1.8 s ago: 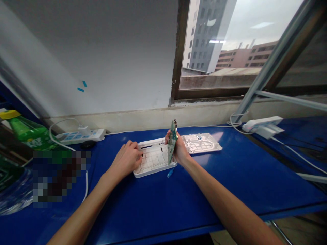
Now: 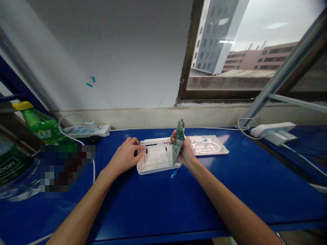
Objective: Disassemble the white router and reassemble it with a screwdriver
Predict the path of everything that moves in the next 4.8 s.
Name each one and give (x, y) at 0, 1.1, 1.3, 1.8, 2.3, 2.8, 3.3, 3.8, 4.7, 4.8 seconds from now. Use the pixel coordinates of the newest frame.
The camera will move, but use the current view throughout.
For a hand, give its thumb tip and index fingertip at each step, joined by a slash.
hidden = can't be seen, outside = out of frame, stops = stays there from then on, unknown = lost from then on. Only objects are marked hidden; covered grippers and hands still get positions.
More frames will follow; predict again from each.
left hand: (143, 151)/(146, 149) (143, 151)/(148, 149) (143, 152)/(147, 151) (143, 151)/(148, 151) (144, 152)/(146, 150) (144, 153)/(146, 153) (145, 150)/(145, 151) (145, 149)/(142, 145) (143, 148)/(142, 142) (141, 146)/(142, 141)

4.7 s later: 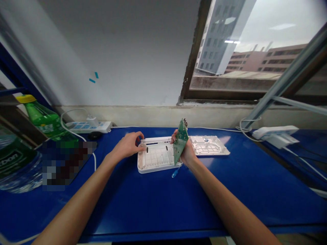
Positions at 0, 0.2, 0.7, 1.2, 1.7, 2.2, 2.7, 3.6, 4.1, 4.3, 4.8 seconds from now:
green circuit board: (180, 142) (181, 142) (169, 143) (159, 144) (160, 152) (160, 155) stops
blue fiber connector: (175, 174) (175, 173) (175, 169) (176, 166) hidden hidden hidden (179, 169) stops
left hand: (144, 146)/(143, 140) (143, 144)/(143, 139) (142, 145)/(144, 141) (136, 140)/(139, 138) (141, 147)/(142, 144) (142, 147)/(143, 143) (142, 147)/(143, 143) (143, 147)/(145, 143) (144, 144)/(146, 141) (148, 148)/(147, 142) (150, 164)/(148, 143)

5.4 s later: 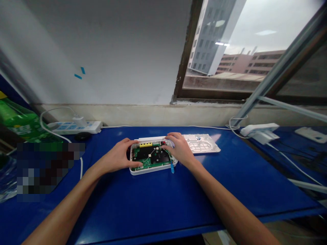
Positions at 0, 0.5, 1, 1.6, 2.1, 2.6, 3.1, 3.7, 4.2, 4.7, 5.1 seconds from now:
green circuit board: (151, 156) (152, 156) (151, 156) (151, 155) (151, 155) (150, 156) (150, 155) (150, 151) (149, 147) (149, 148) (146, 150)
white router housing: (152, 156) (153, 156) (152, 156) (152, 155) (152, 156) (152, 156) (152, 155) (151, 152) (150, 147) (151, 148) (147, 150)
blue fiber connector: (172, 168) (172, 168) (172, 168) (172, 168) (172, 168) (172, 168) (172, 168) (169, 171) (166, 167) (164, 168) (161, 170)
left hand: (142, 165)/(141, 144) (142, 162)/(141, 144) (142, 163)/(141, 144) (140, 162)/(142, 144) (141, 157)/(142, 143) (140, 149)/(139, 145) (140, 145)/(138, 143) (146, 156)/(136, 128) (145, 151)/(136, 128) (146, 151)/(141, 134) (141, 143)/(137, 138)
right hand: (162, 146)/(163, 140) (162, 145)/(164, 142) (162, 145)/(166, 142) (162, 145)/(165, 142) (162, 145)/(165, 142) (162, 146)/(163, 141) (162, 145)/(165, 140) (163, 142)/(164, 136) (163, 146)/(166, 130) (164, 148)/(166, 132) (160, 149)/(163, 138)

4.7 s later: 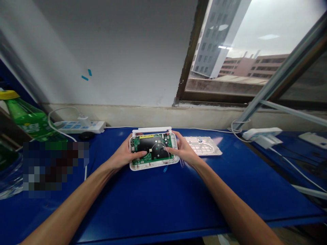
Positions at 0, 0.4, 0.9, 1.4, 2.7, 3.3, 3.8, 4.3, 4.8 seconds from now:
green circuit board: (151, 149) (151, 151) (149, 156) (138, 165) stops
white router housing: (154, 149) (150, 150) (148, 156) (148, 160) stops
white vented router cover: (202, 146) (202, 146) (202, 146) (202, 146) (204, 143) (158, 150) (134, 139) (133, 141) (137, 140)
blue fiber connector: (166, 169) (163, 170) (162, 172) (162, 172) (162, 172) (162, 172) (162, 172) (160, 156) (165, 143)
left hand: (148, 152)/(143, 135) (144, 144)/(139, 138) (135, 143)/(132, 148) (140, 144)/(139, 140) (157, 167)/(162, 147) (151, 142)/(150, 132) (120, 132)/(119, 122) (122, 132)/(122, 124) (124, 130)/(123, 122)
right hand: (166, 149)/(168, 133) (162, 150)/(165, 139) (164, 151)/(163, 145) (180, 139)/(178, 137) (197, 151)/(198, 136) (160, 167)/(160, 135) (164, 176)/(157, 166) (163, 157)/(160, 155) (167, 148)/(164, 145)

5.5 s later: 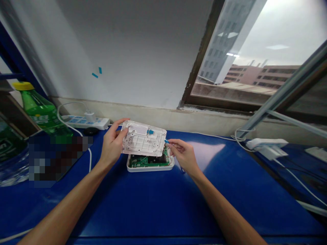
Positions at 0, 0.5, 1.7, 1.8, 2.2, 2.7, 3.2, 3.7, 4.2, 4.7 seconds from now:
white vented router cover: (144, 139) (144, 141) (144, 146) (144, 147) (143, 146) (142, 140) (140, 138) (137, 137) stops
blue fiber connector: (167, 142) (165, 144) (159, 142) (158, 142) (157, 142) (160, 141) (157, 138) (153, 135) stops
left hand: (130, 129)/(129, 120) (130, 129)/(130, 122) (135, 133)/(135, 126) (135, 133)/(136, 126) (133, 131)/(135, 123) (137, 137)/(138, 119) (145, 137)/(142, 128) (140, 134)/(136, 125) (142, 135)/(139, 126) (144, 137)/(140, 126)
right hand: (168, 145)/(167, 142) (168, 147)/(165, 144) (164, 144)/(162, 144) (163, 144)/(161, 144) (162, 144)/(158, 143) (164, 143)/(161, 143) (161, 140)/(159, 141) (157, 138)/(155, 140) stops

